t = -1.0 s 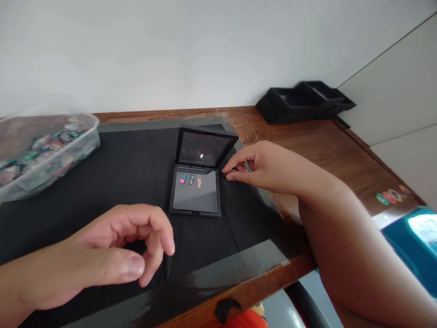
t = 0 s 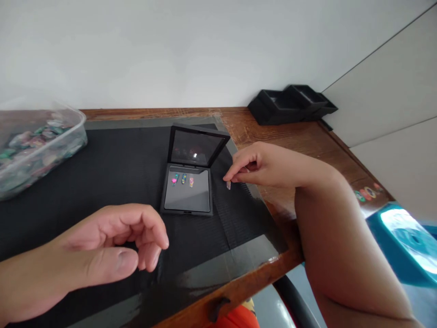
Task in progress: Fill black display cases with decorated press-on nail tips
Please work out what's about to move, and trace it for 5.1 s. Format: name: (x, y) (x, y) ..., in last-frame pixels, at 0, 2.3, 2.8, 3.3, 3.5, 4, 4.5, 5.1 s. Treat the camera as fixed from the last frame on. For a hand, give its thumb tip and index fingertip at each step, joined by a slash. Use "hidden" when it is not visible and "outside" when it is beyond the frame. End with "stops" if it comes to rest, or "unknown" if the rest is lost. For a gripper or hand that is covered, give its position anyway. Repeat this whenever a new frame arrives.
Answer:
nude-brown nail tip: (229, 184) (197, 181) stops
shiny mauve jeweled nail tip: hidden hidden hidden (99, 148) (155, 191) (174, 214) (170, 211) (172, 216)
left hand: (128, 257)/(147, 251) (54, 161)/(42, 148) unknown
right hand: (230, 178)/(226, 186) (201, 182)/(196, 170) (200, 179)/(196, 169) (194, 204)/(193, 185) (184, 217)/(175, 177) (174, 226)/(170, 213) (174, 220)/(153, 206) (162, 226)/(165, 214)

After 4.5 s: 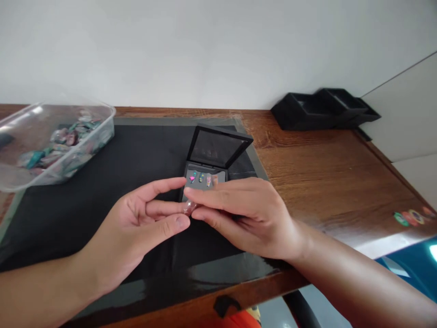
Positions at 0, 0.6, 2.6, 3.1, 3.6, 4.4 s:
shiny mauve jeweled nail tip: (189, 207) (190, 213) (222, 182) stops
peach and silver nail tip: hidden hidden hidden hidden (186, 208) (193, 234)
left hand: (193, 213)/(188, 179) (191, 206)/(179, 173) unknown
right hand: (194, 215)/(177, 200) (182, 220)/(186, 209) (220, 188)/(229, 176) (233, 168)/(246, 158) (199, 219)/(194, 202) (192, 258)/(185, 223)

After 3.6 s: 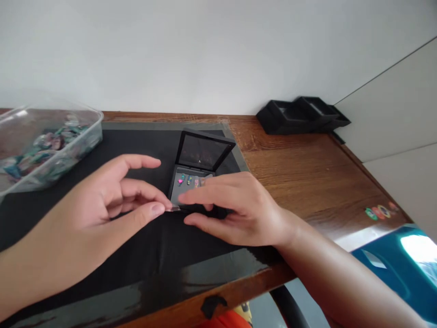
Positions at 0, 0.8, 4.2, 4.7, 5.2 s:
peach and silver nail tip: (173, 209) (179, 232) (181, 195) stops
left hand: (167, 206)/(157, 166) (181, 209)/(178, 190) unknown
right hand: (185, 218)/(180, 202) (176, 255)/(170, 222) (212, 175)/(211, 179) (205, 184)/(202, 186) (191, 200)/(191, 196)

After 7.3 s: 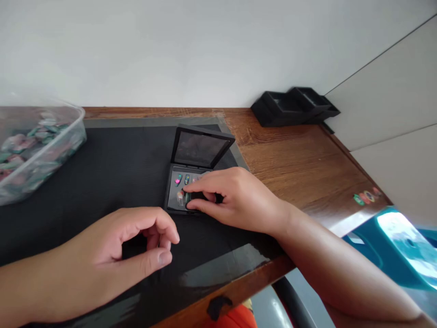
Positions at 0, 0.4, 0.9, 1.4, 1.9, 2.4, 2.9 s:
left hand: (173, 246)/(168, 247) (172, 248)/(167, 251) (170, 248)/(160, 254) (170, 250)/(162, 253) (170, 248)/(161, 251) (167, 246)/(167, 253) (164, 209)/(169, 198)
right hand: (187, 202)/(180, 192) (185, 202)/(177, 196) (176, 205)/(174, 200) (177, 207)/(179, 204) (179, 196)/(184, 189) (173, 201)/(181, 192) (194, 195)/(197, 198)

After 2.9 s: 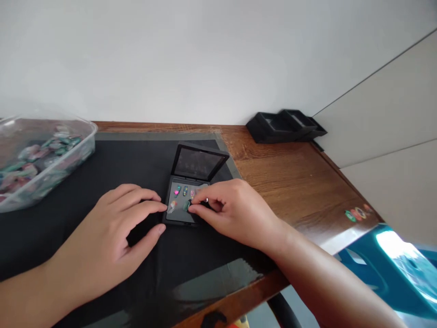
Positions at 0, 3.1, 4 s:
purple glitter nail tip: hidden (165, 229) (164, 244)
left hand: (161, 219)/(167, 208) (144, 223)/(154, 225) (133, 259)/(158, 252)
right hand: (190, 206)/(193, 209) (174, 244)/(184, 225) (157, 266)/(161, 234)

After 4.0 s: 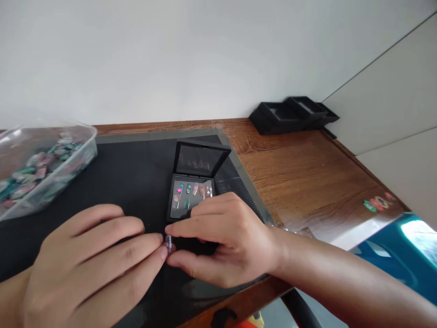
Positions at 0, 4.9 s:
right hand: (161, 266)/(165, 234) (182, 223)/(186, 226)

